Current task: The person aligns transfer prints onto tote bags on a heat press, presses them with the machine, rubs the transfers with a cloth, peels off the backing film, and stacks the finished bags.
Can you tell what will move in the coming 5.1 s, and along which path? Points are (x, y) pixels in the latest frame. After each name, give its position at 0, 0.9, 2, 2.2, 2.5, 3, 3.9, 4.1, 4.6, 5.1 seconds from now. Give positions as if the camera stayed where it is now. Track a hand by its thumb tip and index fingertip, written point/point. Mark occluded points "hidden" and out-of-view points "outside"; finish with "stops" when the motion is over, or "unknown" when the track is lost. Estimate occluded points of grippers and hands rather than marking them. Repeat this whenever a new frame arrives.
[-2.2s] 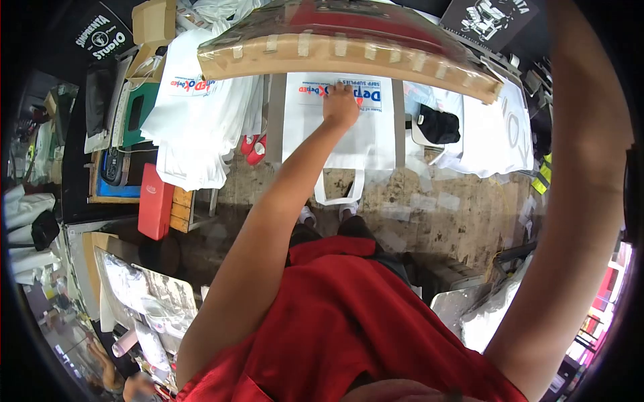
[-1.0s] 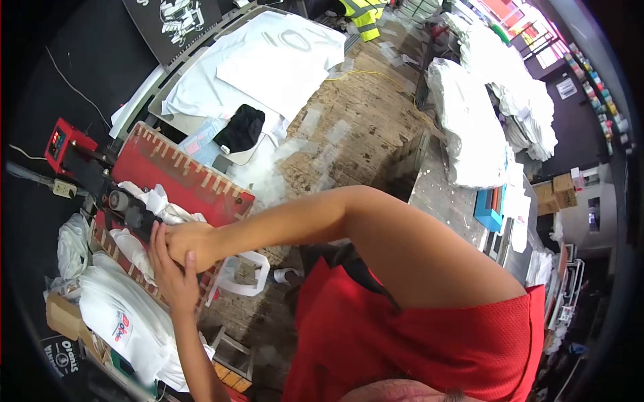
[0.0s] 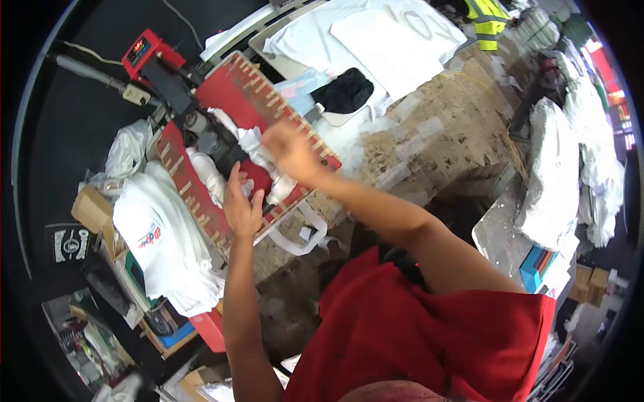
black cloth: (343, 92) (364, 98) (326, 238) (342, 220) (336, 225) (340, 245) (305, 252) (237, 180) (245, 200) (244, 203)
left hand: (263, 186)/(239, 161) (260, 178)/(246, 165) (287, 229)/(289, 218) (280, 249)/(280, 236) (344, 240)/(317, 215) (366, 257)/(337, 229) (304, 272)/(305, 244) (234, 195)/(230, 180) (221, 146)/(198, 133) (212, 145)/(190, 140)
right hand: (269, 140)/(268, 138) (372, 96)/(376, 83) (341, 232)/(332, 222) (356, 200)/(347, 190) (352, 201)/(341, 206) (343, 206)/(328, 203) (284, 258)/(278, 241) (242, 205)/(244, 189) (238, 203)/(239, 190) (234, 204)/(234, 192)

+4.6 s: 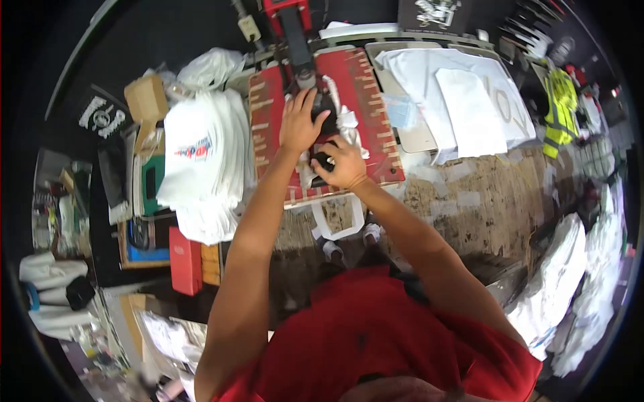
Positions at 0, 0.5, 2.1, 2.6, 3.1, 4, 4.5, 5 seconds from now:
black cloth: (324, 161) (322, 162) hidden hidden hidden (320, 160) (321, 159) (316, 179)

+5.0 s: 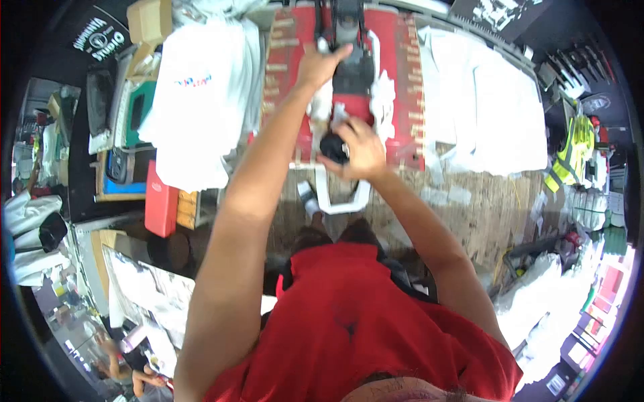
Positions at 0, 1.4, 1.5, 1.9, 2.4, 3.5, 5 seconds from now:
black cloth: (335, 148) (358, 246) (370, 250) (391, 226) (409, 215) (400, 192) (301, 107)
left hand: (352, 48)/(315, 47) (309, 271)/(318, 254) (311, 281)/(321, 259) (327, 264)/(332, 240) (293, 301)/(304, 279) (293, 167)/(289, 169) (282, 185)/(287, 189)
right hand: (327, 154)/(335, 127) (356, 256)/(355, 239) (365, 259)/(363, 243) (385, 225)/(385, 216) (410, 209)/(405, 193) (391, 184)/(393, 178) (301, 115)/(291, 101)

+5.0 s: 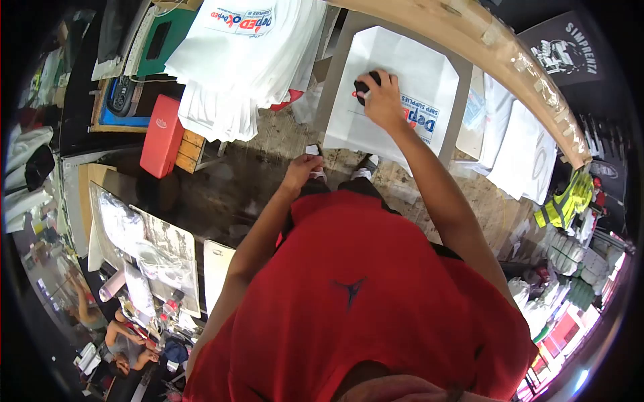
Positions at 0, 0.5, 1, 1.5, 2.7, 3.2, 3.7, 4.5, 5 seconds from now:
black cloth: (368, 86) (358, 93) (352, 109) (356, 117) (373, 102) (371, 102) (363, 95) (333, 90) (416, 102)
left hand: (319, 155)/(321, 160) (297, 148)/(298, 151) (286, 181)/(288, 186) (298, 177)/(298, 180) (296, 182)/(296, 187) (296, 180)/(296, 182) (294, 183)/(296, 185) (299, 186)/(301, 190) (304, 166)/(306, 169)
right hand: (364, 94)/(360, 77) (356, 95)/(350, 82) (356, 113)/(352, 94) (358, 120)/(352, 109) (357, 89)/(356, 84) (351, 89)/(352, 81) (356, 104)/(358, 91) (327, 102)/(329, 88) (401, 105)/(404, 95)

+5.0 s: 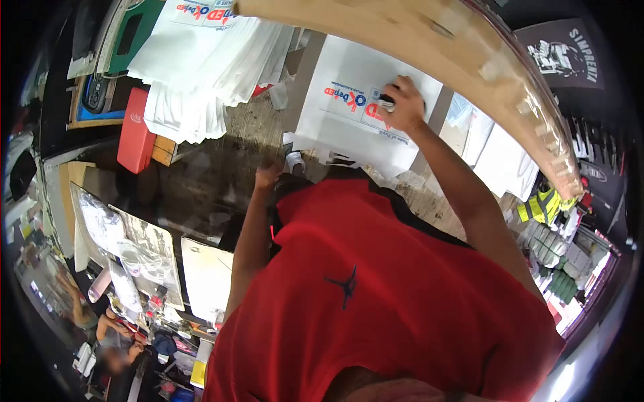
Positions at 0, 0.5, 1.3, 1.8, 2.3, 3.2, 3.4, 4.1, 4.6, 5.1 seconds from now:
black cloth: (394, 100) (353, 107) (304, 88) (402, 104) (334, 85) (346, 89) (417, 109) (348, 65) (343, 95) (383, 91)
translucent transfer backing film: (364, 104) (364, 104) (364, 104) (364, 104) (364, 104) (364, 104) (364, 104) (364, 104) (377, 116) (368, 103)
left hand: (276, 161)/(280, 164) (271, 171)/(273, 174) (269, 187)/(270, 189) (269, 168)/(272, 170) (298, 158)/(298, 166) (325, 152)/(325, 151) (319, 131)/(313, 116) (320, 130)/(314, 110) (319, 134)/(321, 109) (307, 144)/(309, 125)
right hand: (378, 104)/(382, 92) (340, 113)/(343, 99) (288, 101)/(289, 84) (387, 104)/(393, 95) (320, 89)/(327, 76) (336, 96)/(342, 83) (405, 109)/(417, 97) (336, 77)/(341, 54) (335, 112)/(335, 98) (370, 99)/(376, 86)

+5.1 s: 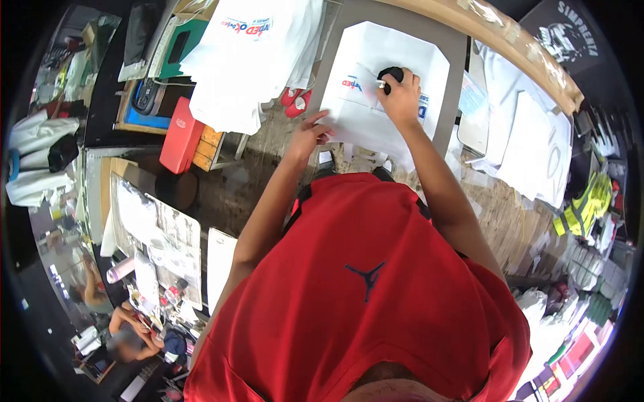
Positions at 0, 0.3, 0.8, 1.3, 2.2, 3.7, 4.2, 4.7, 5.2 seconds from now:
white printed tote bag: (382, 92) (382, 92) (380, 96) (390, 112) (348, 82) (228, 27) (253, 34) (262, 31) (268, 50)
black cloth: (390, 78) (441, 102) (466, 206) (469, 189) (489, 143) stops
translucent transfer backing film: (380, 92) (408, 94) (457, 163) hidden hidden hidden hidden hidden hidden
left hand: (326, 124)/(329, 111) (310, 133)/(312, 126) (321, 146)/(317, 136) (346, 146)/(345, 136) (306, 97)/(301, 79) (181, 71)/(166, 66) (259, 42)/(243, 26) (270, 29)/(256, 14) (263, 16)/(265, 11)
right hand: (381, 87)/(384, 75) (435, 98)/(441, 88) (477, 193)/(474, 193) (476, 176)/(474, 174) (385, 135)/(377, 138) (264, 12)/(269, 10) (285, 26)/(292, 24) (282, 46)/(288, 37) (472, 169)/(469, 169)

